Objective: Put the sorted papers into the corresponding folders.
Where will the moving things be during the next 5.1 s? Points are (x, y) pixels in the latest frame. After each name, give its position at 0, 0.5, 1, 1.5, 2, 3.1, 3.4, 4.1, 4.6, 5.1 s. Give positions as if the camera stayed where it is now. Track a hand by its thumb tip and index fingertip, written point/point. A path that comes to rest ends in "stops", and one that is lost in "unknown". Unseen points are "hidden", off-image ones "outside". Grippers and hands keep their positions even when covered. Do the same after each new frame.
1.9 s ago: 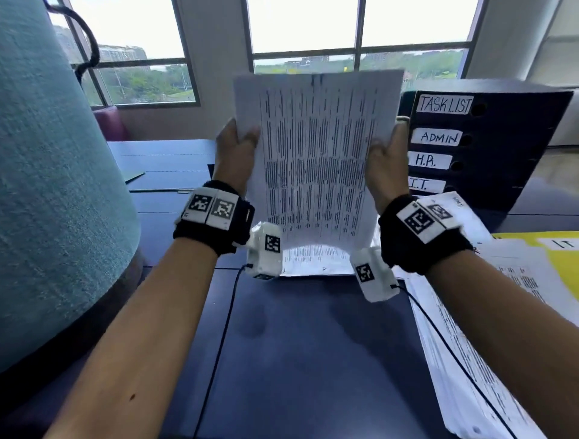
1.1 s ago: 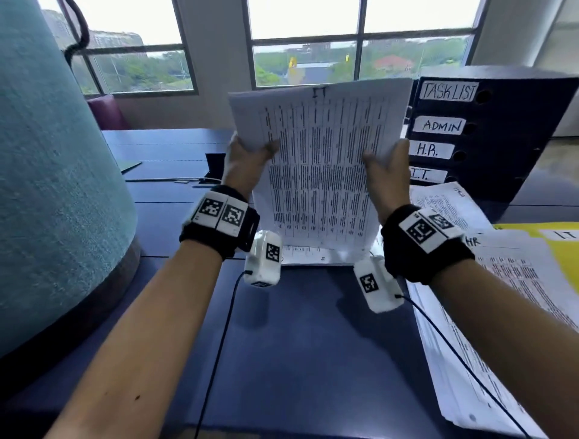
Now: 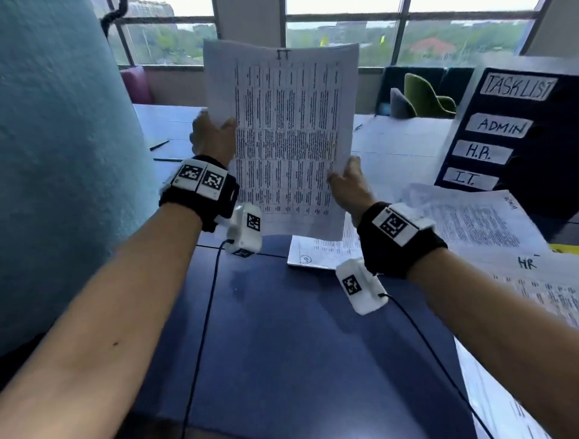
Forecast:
stack of printed papers marked IT: (282, 143) (240, 219) (241, 227) (229, 226) stops
stack of printed papers marked HR: (538, 303) (538, 303) (538, 303) (538, 303) (574, 364) outside outside outside (573, 118) outside
left hand: (229, 116)/(215, 113) (203, 192)/(194, 194) (234, 228)/(195, 201) (290, 209)/(264, 190) (469, 264)/(441, 230) (500, 159)/(499, 152) (495, 97)/(479, 90) (439, 94)/(456, 112) (532, 148)/(461, 124) (494, 78)/(480, 89)
right hand: (331, 172)/(336, 161) (271, 231)/(283, 225) (276, 243)/(288, 227) (324, 215)/(329, 217) (488, 255)/(486, 242) outside outside outside outside outside

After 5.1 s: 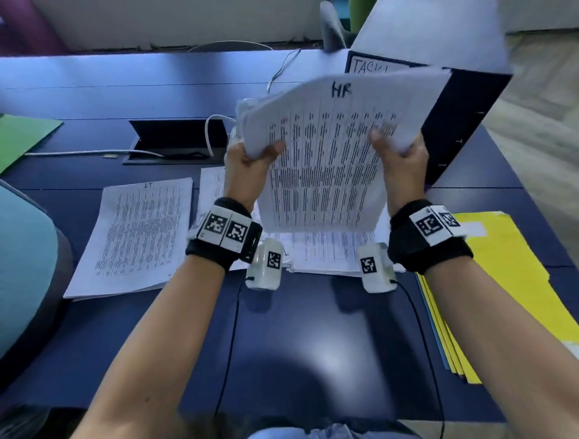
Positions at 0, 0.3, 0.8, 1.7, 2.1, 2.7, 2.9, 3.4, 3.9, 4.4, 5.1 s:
stack of printed papers marked HR: (330, 158) (320, 150) (300, 166) (169, 280) (191, 292) (208, 290) stops
stack of printed papers marked ADMIN: (330, 252) (330, 252) (330, 252) (330, 252) (330, 252) (330, 252) (330, 252) (340, 214) (335, 192) (314, 97) (330, 193)
left hand: (288, 139)/(284, 143) (272, 125)/(265, 114) (254, 147)/(245, 135) (165, 242)/(163, 241) (177, 264)/(173, 251) (221, 226)/(214, 207) (278, 223)/(273, 201) (309, 254)/(306, 217) (312, 251)/(306, 214) (279, 136)/(269, 123) (298, 187)/(290, 173)
right hand: (374, 124)/(387, 123) (371, 138)/(394, 125) (357, 140)/(367, 130) (240, 257)/(251, 235) (256, 275)/(257, 247) (288, 236)/(293, 229) (341, 223)/(349, 218) (374, 227)/(392, 221) (365, 204)/(366, 194) (363, 143)/(379, 126) (381, 168)/(400, 167)

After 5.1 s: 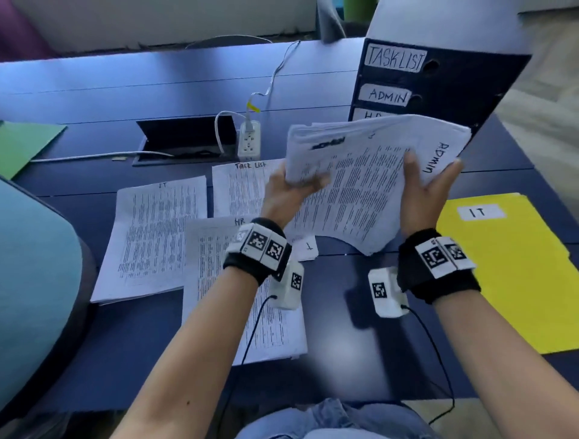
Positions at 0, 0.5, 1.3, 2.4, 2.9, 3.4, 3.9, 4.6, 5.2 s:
stack of printed papers marked ADMIN: (366, 181) (366, 217) (342, 267) (345, 263) stops
yellow folder labelled I.T: (511, 267) (511, 267) (511, 267) (511, 267) (506, 270) (501, 273) (437, 260) (407, 270) (407, 268)
left hand: (328, 178)/(316, 165) (334, 203)/(325, 198) (303, 259)/(284, 234) (401, 251)/(402, 259) (458, 270)/(434, 229) (447, 275)/(419, 229) (381, 230)/(371, 219) (394, 263)/(349, 228) (392, 248)/(348, 233)
right hand: (413, 154)/(432, 152) (416, 195)/(420, 186) (367, 253)/(375, 230) (470, 244)/(458, 230) (441, 234)/(450, 199) (427, 208)/(443, 204) (392, 186)/(399, 184) (450, 235)/(450, 239) (451, 229)/(455, 225)

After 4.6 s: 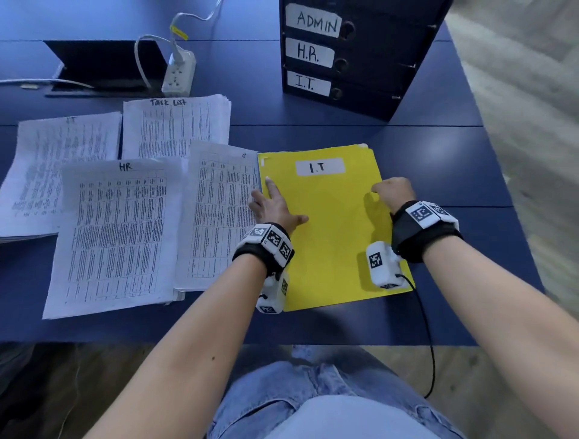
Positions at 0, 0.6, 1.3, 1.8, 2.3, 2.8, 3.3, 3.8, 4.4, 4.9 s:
stack of printed papers marked IT: (50, 170) (50, 170) (50, 170) (50, 170) (50, 170) (50, 170) (50, 170) (50, 170) (66, 164) (52, 134)
yellow folder labelled I.T: (330, 226) (332, 224) (327, 207) (325, 179) (222, 205) (284, 214) stops
left hand: (306, 217)/(265, 178) (303, 201)/(264, 183) (261, 175)/(242, 170) (307, 167)/(282, 153) (170, 168)/(168, 142) (164, 229)/(151, 222) (128, 187)/(113, 202) (52, 155)/(5, 152) (51, 150)/(9, 165) (13, 127)/(2, 129)
right hand: (371, 192)/(372, 196) (372, 185)/(381, 182) (367, 176)/(361, 168) (361, 150)/(337, 148) (208, 185)/(204, 167) (213, 220)/(223, 193) (181, 185)/(194, 163) (101, 171)/(109, 156) (107, 189)/(110, 165) (105, 187)/(111, 165)

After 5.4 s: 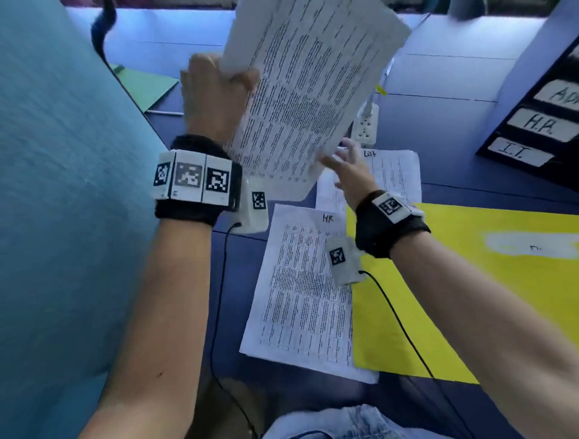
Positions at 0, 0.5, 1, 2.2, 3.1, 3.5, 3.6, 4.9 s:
stack of printed papers marked IT: (303, 95) (423, 191) (496, 157) (531, 267) (524, 282) outside outside hidden
yellow folder labelled I.T: (479, 290) (479, 290) (479, 290) (452, 265) (553, 313) (565, 267) (563, 287) outside
left hand: (258, 66)/(243, 80) (387, 164)/(375, 146) (436, 174)/(425, 158) (371, 199)/(344, 193) (570, 237)/(570, 229) outside outside (506, 284)/(477, 281)
right hand: (314, 153)/(333, 143) (464, 185)/(475, 171) (528, 208)/(527, 200) outside outside outside outside outside

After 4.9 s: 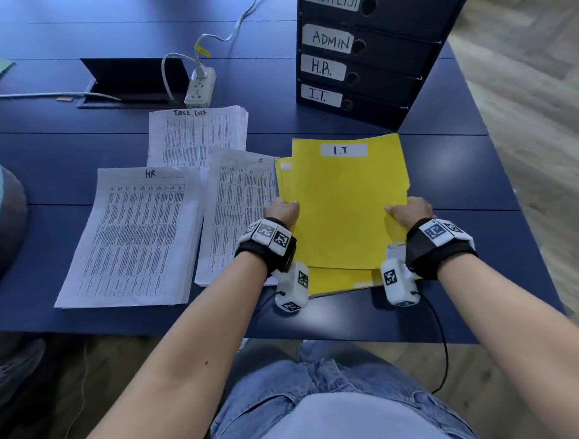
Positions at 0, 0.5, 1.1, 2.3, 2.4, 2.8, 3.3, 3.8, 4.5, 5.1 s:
yellow folder labelled I.T: (348, 204) (324, 208) (380, 215) (431, 209) stops
yellow folder labelled HR 1: (330, 281) (330, 281) (330, 281) (330, 281) (330, 281) (301, 224) (303, 231) (266, 227) (122, 260) (204, 245)
left hand: (293, 202)/(283, 207) (256, 208)/(248, 212) (339, 215)/(338, 215) (297, 217)/(241, 194) (293, 218)/(236, 199) (286, 222)/(237, 197) (277, 223)/(243, 199) (295, 187)/(268, 173) (135, 177)/(154, 174) (128, 235)/(132, 233)
right hand: (383, 206)/(398, 211) (364, 212)/(373, 214) (414, 222)/(436, 198) (347, 208)/(353, 214) (346, 208)/(356, 214) (337, 213)/(349, 209) (346, 208)/(362, 198) (315, 177)/(297, 167) (156, 196)/(140, 189) (164, 235)/(173, 217)

